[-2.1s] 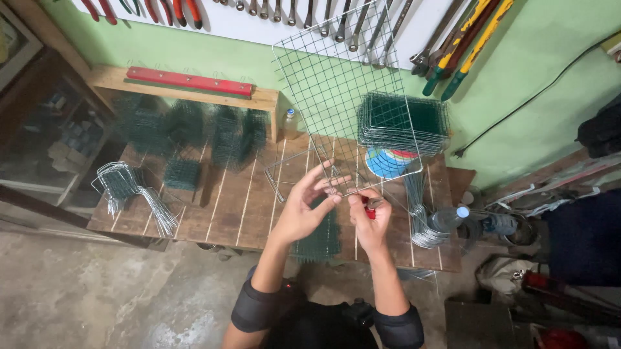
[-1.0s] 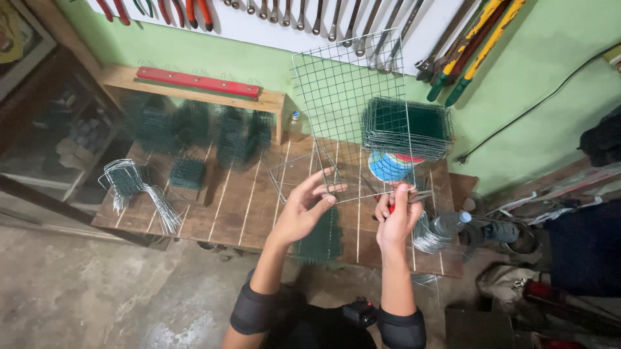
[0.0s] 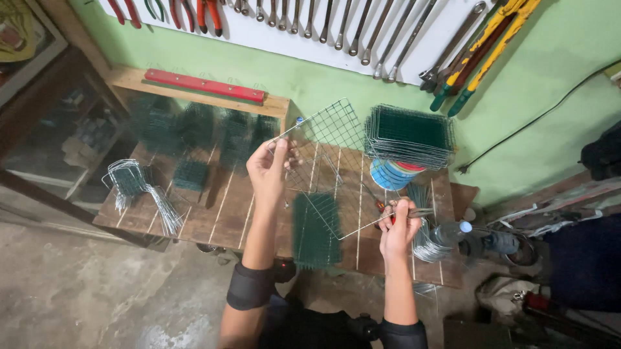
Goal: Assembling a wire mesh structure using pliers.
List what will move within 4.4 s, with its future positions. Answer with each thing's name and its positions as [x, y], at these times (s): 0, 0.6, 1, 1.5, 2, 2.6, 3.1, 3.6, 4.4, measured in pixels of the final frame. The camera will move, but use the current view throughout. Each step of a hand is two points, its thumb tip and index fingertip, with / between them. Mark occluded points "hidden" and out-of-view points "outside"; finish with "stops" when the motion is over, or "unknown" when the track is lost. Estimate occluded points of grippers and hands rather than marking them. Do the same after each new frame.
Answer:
green wire mesh panel with metal frame: [340, 170] [350, 164] [379, 104] [324, 86] [325, 86] [329, 93] [342, 104] [331, 97] [338, 110]
red-handled pliers: [403, 214] [410, 214] [403, 188] [373, 173] [327, 192] [332, 193] [330, 198] stops
left hand: [283, 141]/[290, 141] [297, 142]/[298, 123] [330, 183]/[329, 149] [308, 168]/[311, 140] [308, 172]/[307, 130] [313, 175]/[310, 134] [314, 180]/[317, 150] [314, 182]/[311, 148] [309, 181]/[313, 155]
right hand: [403, 201]/[398, 205] [415, 199]/[405, 205] [417, 170]/[404, 172] [388, 163]/[369, 158] [328, 186]/[316, 194] [332, 190]/[325, 200] [330, 190]/[324, 204] [332, 194]/[323, 203] [325, 192]/[324, 206]

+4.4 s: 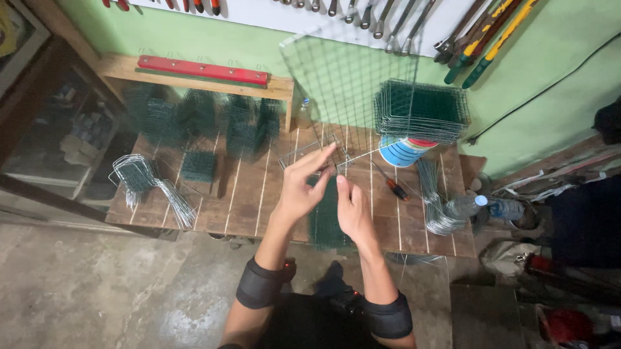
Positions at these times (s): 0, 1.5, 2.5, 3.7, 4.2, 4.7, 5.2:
green wire mesh panel with metal frame: [354, 92] [371, 107] [380, 112] [381, 107] [378, 100] [375, 102] [368, 98]
red-handled pliers: [343, 186] [354, 183] [358, 184] [353, 196] [349, 199] [351, 195] [349, 193]
left hand: [329, 170]/[333, 144] [333, 193]/[335, 147] [337, 201]/[340, 153] [335, 198]/[339, 152] stops
right hand: [342, 178]/[340, 192] [338, 197]/[343, 178] [343, 205]/[346, 179] [340, 201]/[343, 184] [340, 195]/[335, 201] [343, 201]/[336, 184] [341, 200]/[334, 179]

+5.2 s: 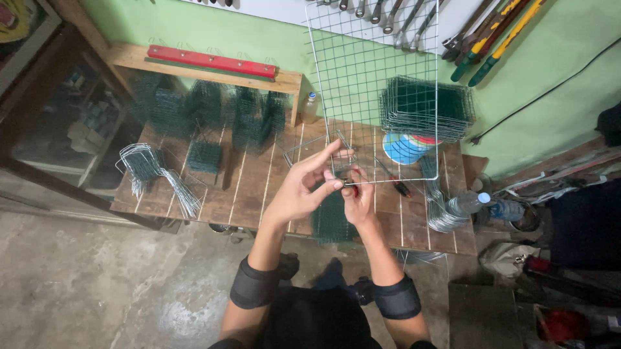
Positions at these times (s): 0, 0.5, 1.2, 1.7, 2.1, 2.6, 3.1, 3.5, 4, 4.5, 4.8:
green wire mesh panel with metal frame: [376, 90] [377, 87] [337, 81] [372, 116] [372, 121] [364, 110] [359, 97] [351, 73] [369, 79] [395, 84] [387, 84]
red-handled pliers: [353, 186] [352, 189] [348, 186] [357, 174] [354, 171] [355, 174] [352, 179] [353, 179] [386, 175] [399, 180] [399, 184]
left hand: [339, 186]/[339, 139] [340, 185]/[339, 139] [331, 170]/[321, 130] [330, 179]/[334, 141] [330, 178]/[336, 144] [333, 177]/[334, 139] [332, 178]/[331, 137] [336, 169]/[332, 130] [346, 168]/[344, 130] [370, 175]/[368, 131] [373, 171]/[366, 129]
right hand: [345, 192]/[338, 172] [346, 190]/[339, 183] [339, 179]/[341, 191] [339, 191]/[348, 168] [335, 189]/[345, 168] [337, 183]/[349, 175] [336, 182]/[347, 177] [341, 172]/[343, 182] [385, 166]/[384, 155] [401, 161]/[397, 160] [379, 178]/[381, 169]

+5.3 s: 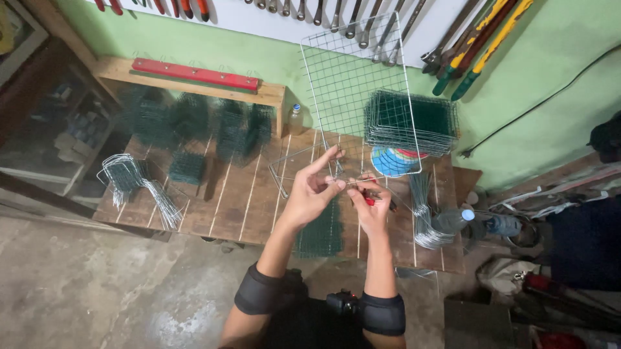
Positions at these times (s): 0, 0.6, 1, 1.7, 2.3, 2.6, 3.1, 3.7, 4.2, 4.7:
green wire mesh panel with metal frame: [361, 100] [384, 100] [344, 91] [347, 90] [410, 126] [342, 89] [353, 101] [383, 133] [345, 94] [368, 120]
red-handled pliers: [370, 198] [373, 193] [353, 195] [352, 197] [350, 193] [351, 195] [352, 191] [352, 193] [358, 191] [361, 184]
left hand: [342, 186]/[336, 145] [348, 186]/[353, 158] [343, 178]/[341, 151] [345, 177]/[342, 149] [338, 179]/[352, 164] [342, 174]/[339, 148] [340, 176]/[342, 155] [337, 183]/[348, 167] [340, 180]/[340, 155] [336, 193]/[340, 162]
right hand: [350, 192]/[354, 184] [358, 183]/[361, 187] [358, 187]/[348, 188] [357, 186]/[353, 190] [354, 181]/[348, 201] [355, 184]/[349, 183] [349, 181]/[350, 197] [349, 183]/[345, 187] [348, 189]/[356, 188] [344, 195]/[354, 175]

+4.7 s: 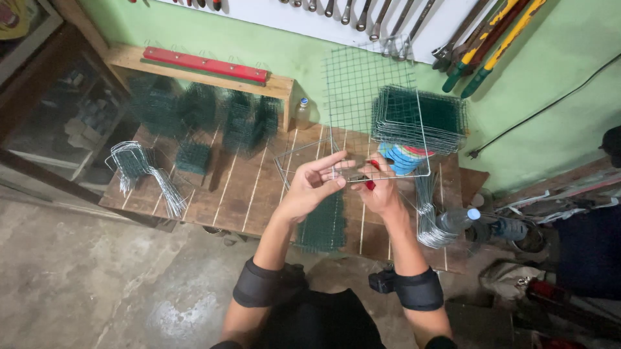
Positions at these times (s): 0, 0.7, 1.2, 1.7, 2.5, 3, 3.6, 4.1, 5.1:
green wire mesh panel with metal frame: [376, 111] [361, 89] [363, 91] [383, 129] [369, 107] [372, 87] [382, 92] [380, 104] [367, 106]
red-handled pliers: [367, 176] [358, 184] [354, 188] [364, 177] [359, 184] [355, 185] [381, 188] [387, 185] [383, 190]
left hand: [342, 183]/[347, 153] [346, 180]/[345, 149] [341, 174]/[343, 149] [340, 184]/[347, 157] [341, 183]/[343, 154] [343, 177]/[346, 156] [352, 182]/[354, 157] [349, 181]/[340, 142] [352, 188]/[347, 152]
right hand: [349, 186]/[360, 168] [352, 183]/[348, 177] [349, 182]/[343, 189] [346, 192]/[354, 172] [346, 186]/[355, 185] [349, 180]/[347, 174] [380, 171]/[376, 169] [375, 176]/[371, 174] [375, 177]/[371, 176]

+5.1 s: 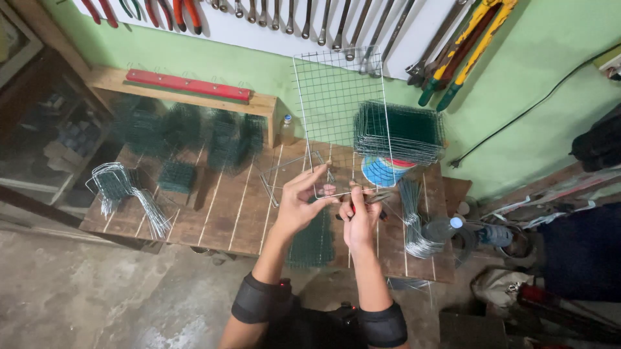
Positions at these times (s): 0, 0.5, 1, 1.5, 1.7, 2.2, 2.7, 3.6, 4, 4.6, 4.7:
green wire mesh panel with metal frame: [344, 120] [351, 113] [363, 108] [364, 111] [363, 111] [331, 117] [283, 113] [268, 109] [275, 115] [262, 120] [263, 122]
red-handled pliers: [365, 202] [366, 200] [369, 199] [370, 198] [371, 199] [373, 178] [358, 191] [338, 184] [345, 184] [341, 189] [342, 190]
left hand: [334, 200]/[327, 166] [338, 196]/[329, 162] [339, 190]/[335, 167] [339, 189]/[340, 171] [340, 190]/[341, 170] [327, 182]/[332, 160] [317, 170]/[313, 147] [311, 173]/[306, 142] [312, 176]/[309, 152] [311, 176]/[311, 161] [312, 178]/[313, 162]
right hand: [357, 188]/[353, 188] [360, 187]/[360, 190] [361, 185]/[359, 194] [361, 185]/[357, 197] [362, 185]/[358, 190] [370, 173]/[371, 176] [335, 180]/[342, 171] [331, 182]/[325, 171] [323, 182]/[328, 178] stops

